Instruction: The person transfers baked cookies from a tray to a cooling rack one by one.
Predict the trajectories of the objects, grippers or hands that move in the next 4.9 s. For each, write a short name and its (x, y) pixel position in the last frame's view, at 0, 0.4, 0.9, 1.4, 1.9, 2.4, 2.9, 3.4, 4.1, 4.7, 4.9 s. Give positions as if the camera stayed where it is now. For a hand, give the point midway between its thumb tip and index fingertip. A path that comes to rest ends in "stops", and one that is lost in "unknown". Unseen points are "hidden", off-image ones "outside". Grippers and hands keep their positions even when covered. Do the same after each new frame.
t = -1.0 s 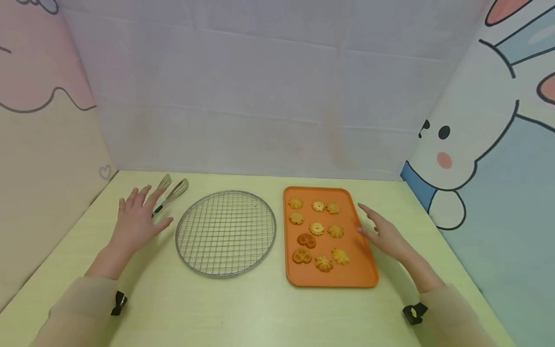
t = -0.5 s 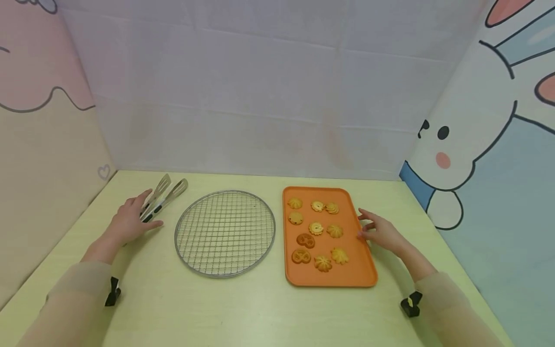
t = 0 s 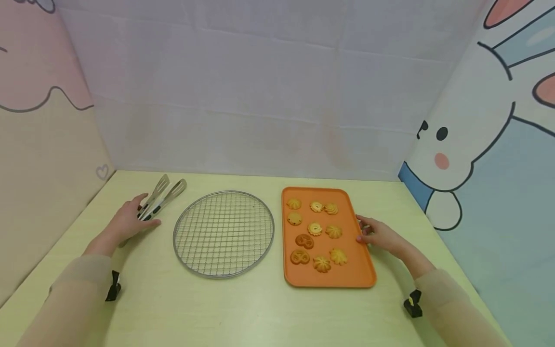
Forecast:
metal tongs: (150, 207) (149, 207) (150, 206) (148, 203) (148, 200) (157, 199) (176, 202) (202, 209) (236, 224) (255, 240) (258, 244)
left hand: (152, 207) (153, 206) (152, 204) (150, 202) (153, 197) (161, 198) (183, 201) (208, 208) (243, 228) (259, 245) (262, 248)

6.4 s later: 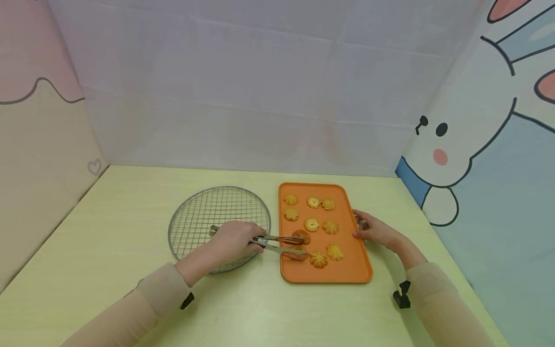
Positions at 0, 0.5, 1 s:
metal tongs: (261, 240) (254, 235) (239, 221)
pretzel-shaped cookie: (296, 252) (293, 245) (282, 227)
left hand: (263, 244) (258, 240) (245, 225)

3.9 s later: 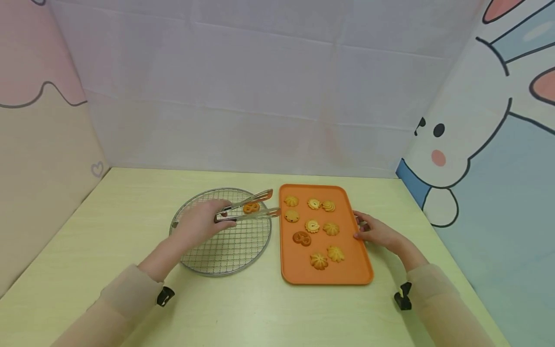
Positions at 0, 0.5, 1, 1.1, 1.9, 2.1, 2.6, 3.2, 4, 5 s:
metal tongs: (225, 214) (247, 227) (265, 243) (267, 246) (274, 254) (276, 255) (279, 255) (279, 254) (266, 242) (228, 223)
golden swirl cookie: (319, 261) (319, 261) (319, 261) (319, 261) (319, 261) (319, 261) (319, 261) (319, 259) (308, 245) (277, 219)
left hand: (233, 217) (253, 230) (271, 246) (273, 249) (280, 260) (281, 261) (282, 261) (282, 259) (271, 246) (235, 227)

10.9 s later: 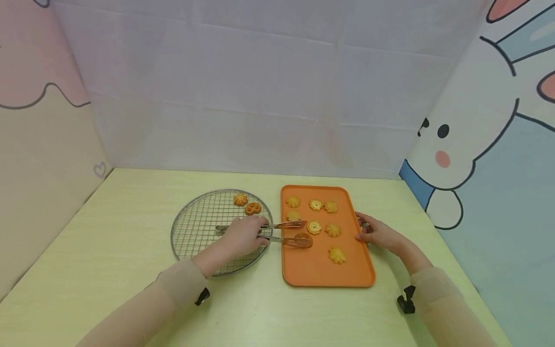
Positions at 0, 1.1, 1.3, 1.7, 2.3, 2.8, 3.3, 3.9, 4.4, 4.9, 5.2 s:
metal tongs: (265, 232) (267, 232) (267, 232) (264, 233) (260, 232) (247, 228) (230, 225) (217, 228) (214, 226) stops
pretzel-shaped cookie: (304, 240) (307, 241) (307, 242) (307, 242) (306, 243) (298, 234) (282, 225) (267, 226) (263, 225) stops
left hand: (269, 234) (270, 235) (270, 236) (268, 237) (264, 238) (253, 233) (237, 230) (224, 232) (221, 229) (220, 226) (219, 222)

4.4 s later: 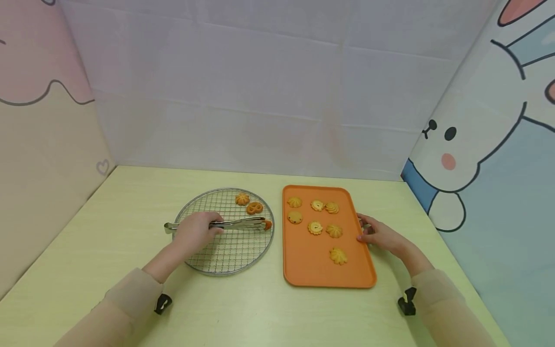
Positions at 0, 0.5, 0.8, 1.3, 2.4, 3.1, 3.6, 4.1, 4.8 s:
metal tongs: (216, 225) (216, 224) (216, 221) (216, 215) (234, 219) (262, 232) (281, 244) (294, 253) (302, 254)
left hand: (222, 228) (221, 225) (221, 221) (220, 216) (241, 219) (271, 236) (286, 248) (299, 258) (304, 258)

